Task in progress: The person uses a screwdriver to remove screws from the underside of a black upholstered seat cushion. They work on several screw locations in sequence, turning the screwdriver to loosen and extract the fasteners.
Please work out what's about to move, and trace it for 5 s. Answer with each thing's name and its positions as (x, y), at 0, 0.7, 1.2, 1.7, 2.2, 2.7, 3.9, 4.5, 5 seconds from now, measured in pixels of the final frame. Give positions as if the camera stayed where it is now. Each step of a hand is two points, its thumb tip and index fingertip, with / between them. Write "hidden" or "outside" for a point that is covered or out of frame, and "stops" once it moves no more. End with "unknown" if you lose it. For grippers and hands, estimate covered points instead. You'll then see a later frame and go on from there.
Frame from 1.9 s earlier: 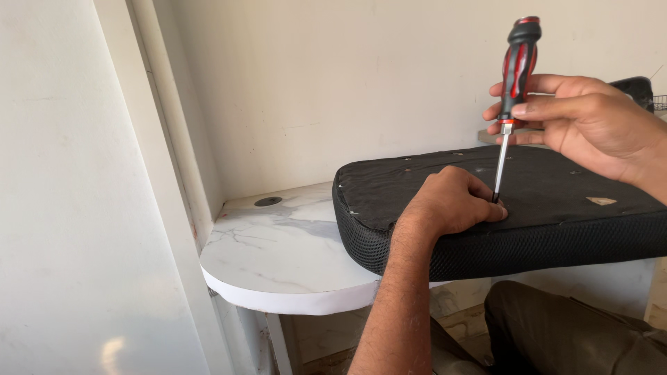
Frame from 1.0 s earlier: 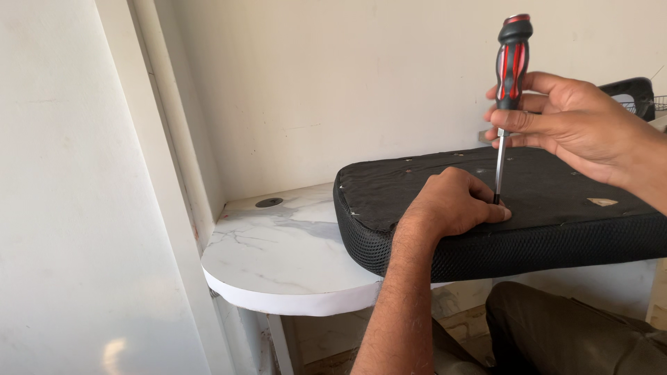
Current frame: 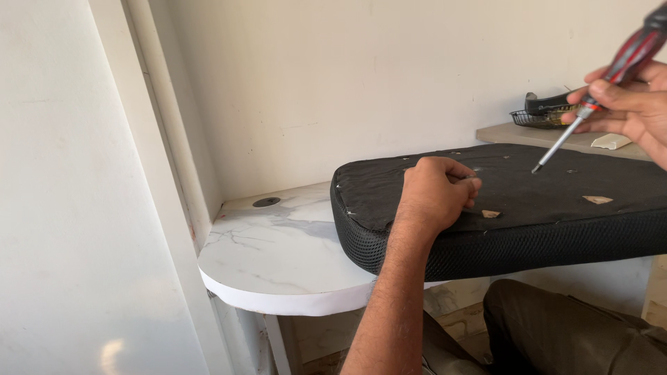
red and black screwdriver: (604, 92) (643, 139) (646, 132) (656, 106) (638, 95) (608, 95) (600, 100) (603, 98) (594, 102)
left hand: (480, 181)/(473, 184) (596, 186)/(601, 175) (600, 193)/(589, 185) (604, 197)/(579, 188) (599, 200)/(574, 190) (596, 198)/(574, 186) (604, 202)/(567, 188) (601, 201)/(567, 186) (598, 202)/(568, 187)
right hand: (596, 84)/(587, 83) (653, 116)/(638, 132) (652, 117)/(638, 128) (638, 92)/(628, 89) (625, 83)/(626, 82) (595, 87)/(596, 86) (596, 100)/(578, 84) (586, 103)/(575, 92) (588, 98)/(577, 92)

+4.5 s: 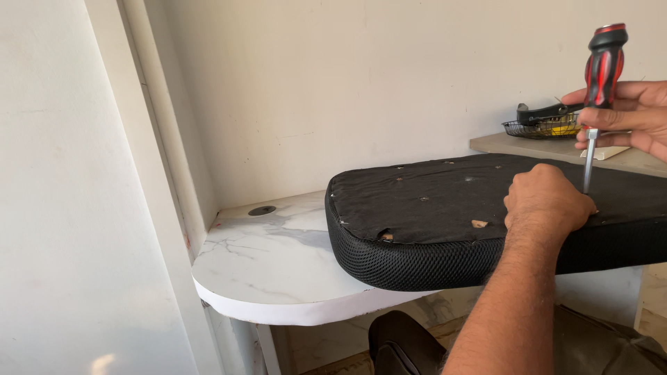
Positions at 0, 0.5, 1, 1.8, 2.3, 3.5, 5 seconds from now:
right hand: (579, 115)/(569, 103) (581, 110)/(571, 104) (599, 103)/(576, 99) (606, 102)/(584, 103) (615, 93)/(592, 100) (593, 118)/(589, 102) (591, 117)/(586, 99)

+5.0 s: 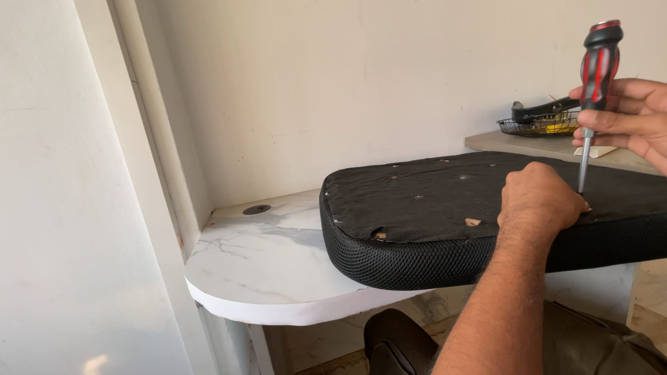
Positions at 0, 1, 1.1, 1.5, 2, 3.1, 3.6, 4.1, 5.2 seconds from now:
red and black screwdriver: (592, 107) (595, 108) (601, 108) (604, 106) (601, 103) (586, 107) (587, 109) (599, 105) (598, 123)
left hand: (589, 208)/(560, 196) (580, 210)/(559, 200) (580, 210)/(559, 200) (591, 209)/(559, 199) (591, 208)/(558, 197) (584, 211)/(559, 198) (573, 205)/(554, 193) (578, 209)/(559, 198) (468, 180)/(459, 186)
right hand: (586, 116)/(582, 97) (601, 105)/(579, 102) (595, 110)/(587, 104) (597, 111)/(594, 99) (589, 115)/(585, 97) (582, 113)/(576, 105) (589, 108)/(573, 100) (598, 106)/(585, 101) (609, 103)/(588, 116)

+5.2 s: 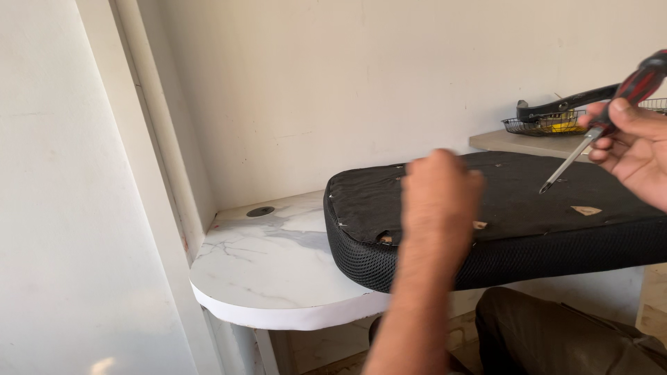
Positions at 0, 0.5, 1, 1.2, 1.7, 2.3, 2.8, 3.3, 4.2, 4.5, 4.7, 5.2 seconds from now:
red and black screwdriver: (604, 122) (491, 140) (459, 140) (460, 140) (444, 143) (423, 133) (425, 133) (417, 135) (402, 129) (406, 129) (407, 129) (398, 129)
left hand: (473, 180)/(464, 187) (387, 228)/(386, 218) (395, 236)/(392, 226) (398, 232)/(391, 224) (393, 231)/(384, 228) (394, 236)/(388, 236) (398, 233)/(388, 233) (397, 234)/(389, 238) (398, 219)/(390, 224) stops
right hand: (615, 102)/(594, 114) (509, 124)/(485, 137) (473, 124)/(450, 138) (471, 125)/(448, 139) (451, 130)/(434, 140) (422, 124)/(414, 134) (419, 124)/(412, 136) (413, 125)/(406, 137) (397, 130)/(383, 123) (400, 131)/(389, 123) (396, 129)/(395, 128) (390, 135)/(378, 124)

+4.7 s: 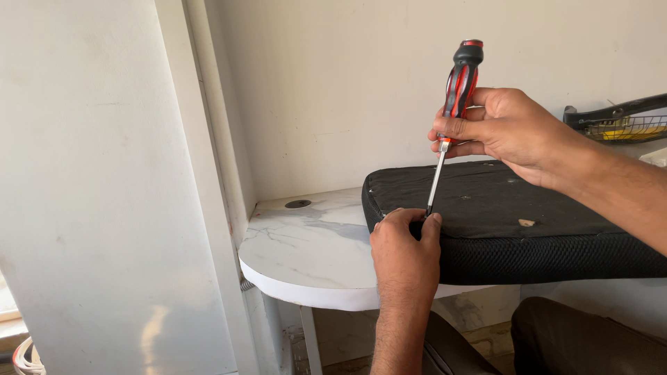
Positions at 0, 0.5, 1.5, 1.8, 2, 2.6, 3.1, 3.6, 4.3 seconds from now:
red and black screwdriver: (449, 126) (440, 125) (446, 123) (439, 121) (440, 119) (446, 117) (463, 120) (466, 122) (475, 123)
right hand: (438, 125)/(435, 125) (433, 130)/(419, 120) (439, 129)/(427, 112) (436, 127)/(422, 111) (432, 130)/(420, 118) (439, 123)/(418, 111) (453, 120)/(453, 111) (452, 113)/(443, 107) (468, 120)/(466, 126)

